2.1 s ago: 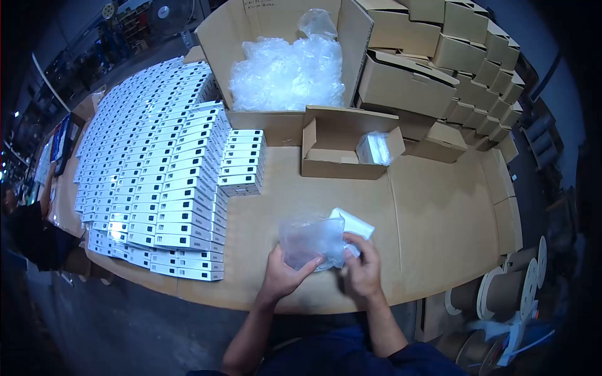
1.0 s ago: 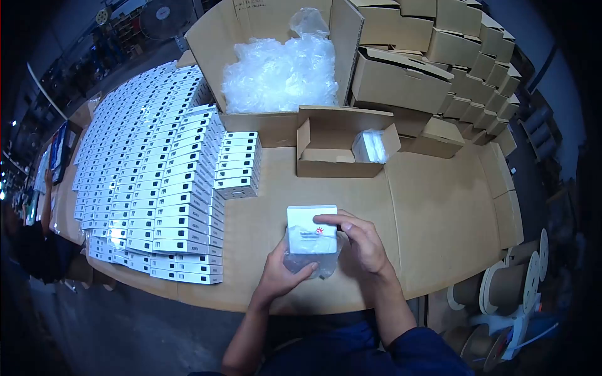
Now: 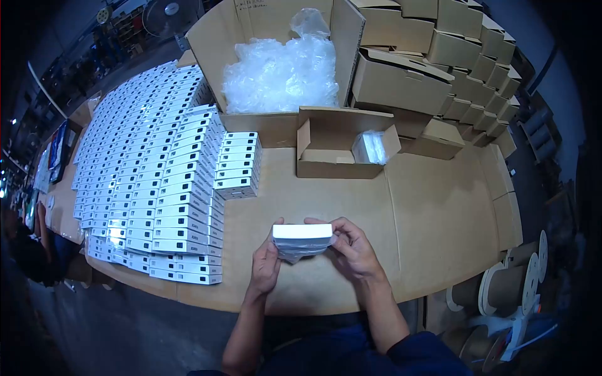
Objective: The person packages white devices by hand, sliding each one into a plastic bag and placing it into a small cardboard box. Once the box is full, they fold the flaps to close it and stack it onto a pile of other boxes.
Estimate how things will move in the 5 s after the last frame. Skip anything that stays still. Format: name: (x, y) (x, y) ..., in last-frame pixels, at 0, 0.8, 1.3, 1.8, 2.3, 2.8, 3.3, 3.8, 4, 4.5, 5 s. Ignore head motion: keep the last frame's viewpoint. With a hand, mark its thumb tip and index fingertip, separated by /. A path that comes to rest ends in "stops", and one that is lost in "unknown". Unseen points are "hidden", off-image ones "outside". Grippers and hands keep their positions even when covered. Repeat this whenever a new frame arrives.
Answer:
white square device: (302, 237) (307, 239) (317, 247) (309, 241) (311, 246) (315, 247) (314, 246) (372, 138) (368, 135) (365, 145) (358, 146)
clear plastic bag: (302, 248) (306, 237) (318, 244) (310, 239) (312, 241) (315, 248) (314, 247) (371, 139) (367, 136) (363, 145) (356, 147)
left hand: (271, 243)/(280, 222) (267, 241)/(279, 221) (307, 252)/(297, 225) (283, 234)/(294, 228) (285, 235)/(292, 233) (304, 254)/(307, 228) (306, 253)/(307, 233) (312, 194)/(308, 156) (314, 193)/(305, 156) (309, 194)/(307, 156) (302, 194)/(299, 159)
right hand: (331, 238)/(326, 233) (332, 232)/(332, 230) (347, 228)/(350, 231) (334, 251)/(329, 245) (320, 251)/(318, 236) (325, 254)/(322, 240) (334, 252)/(336, 247) (382, 152)/(385, 147) (375, 146)/(379, 142) (363, 154)/(365, 148) (363, 165)/(366, 142)

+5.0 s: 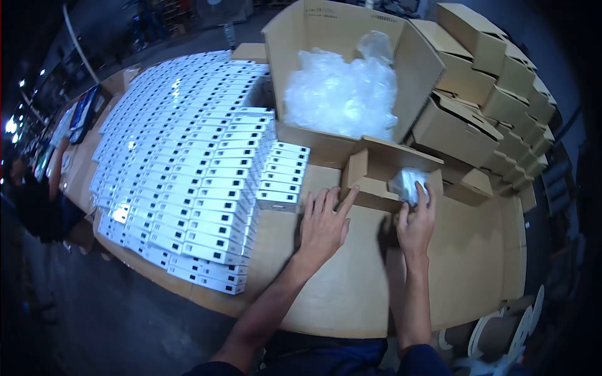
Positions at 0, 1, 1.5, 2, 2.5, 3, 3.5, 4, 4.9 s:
white square device: (277, 200) (292, 229) (365, 165) (396, 73) (401, 67) (418, 157) (401, 250) (394, 265) (385, 268)
clear plastic bag: (374, 46) (374, 46) (374, 46) (375, 47) (370, 32) (376, 184) (370, 275) (357, 258) (352, 259)
left hand: (346, 221)/(353, 188) (295, 251)/(297, 235) (344, 141)/(343, 123) (363, 48)/(357, 38) (355, 37)/(363, 36) (339, 131)/(376, 148) (360, 278)/(361, 260) (352, 264)/(344, 238) (355, 270)/(348, 251)
right hand: (409, 204)/(416, 184) (327, 230)/(324, 201) (375, 168)/(363, 165) (381, 75)/(387, 56) (380, 55)/(395, 54) (404, 185)/(408, 177) (388, 271)/(389, 267) (382, 279)/(381, 278) (376, 279)/(369, 278)

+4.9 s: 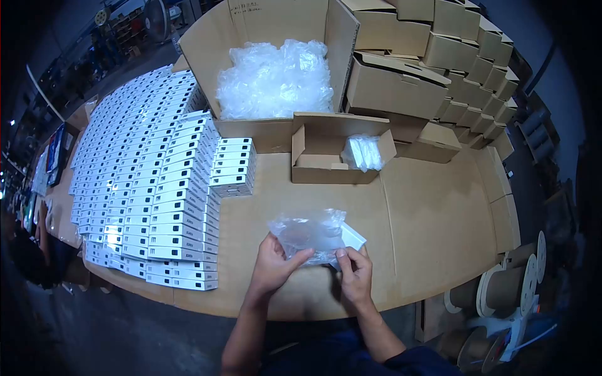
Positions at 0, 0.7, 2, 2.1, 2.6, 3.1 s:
white square device: (348, 241) (363, 209) (311, 231) (307, 233) (295, 226) (304, 235)
clear plastic bag: (308, 237) (309, 246) (309, 270) (308, 269) (301, 251) (305, 233)
left hand: (309, 247)/(300, 229) (307, 254)/(300, 241) (293, 245)/(304, 236) (285, 240)/(299, 231) (269, 232)/(283, 219) (269, 237)/(280, 215)
right hand: (338, 253)/(332, 253) (347, 239)/(349, 228) (319, 239)/(309, 210) (319, 239)/(313, 202) (324, 235)/(323, 228) (331, 235)/(335, 219)

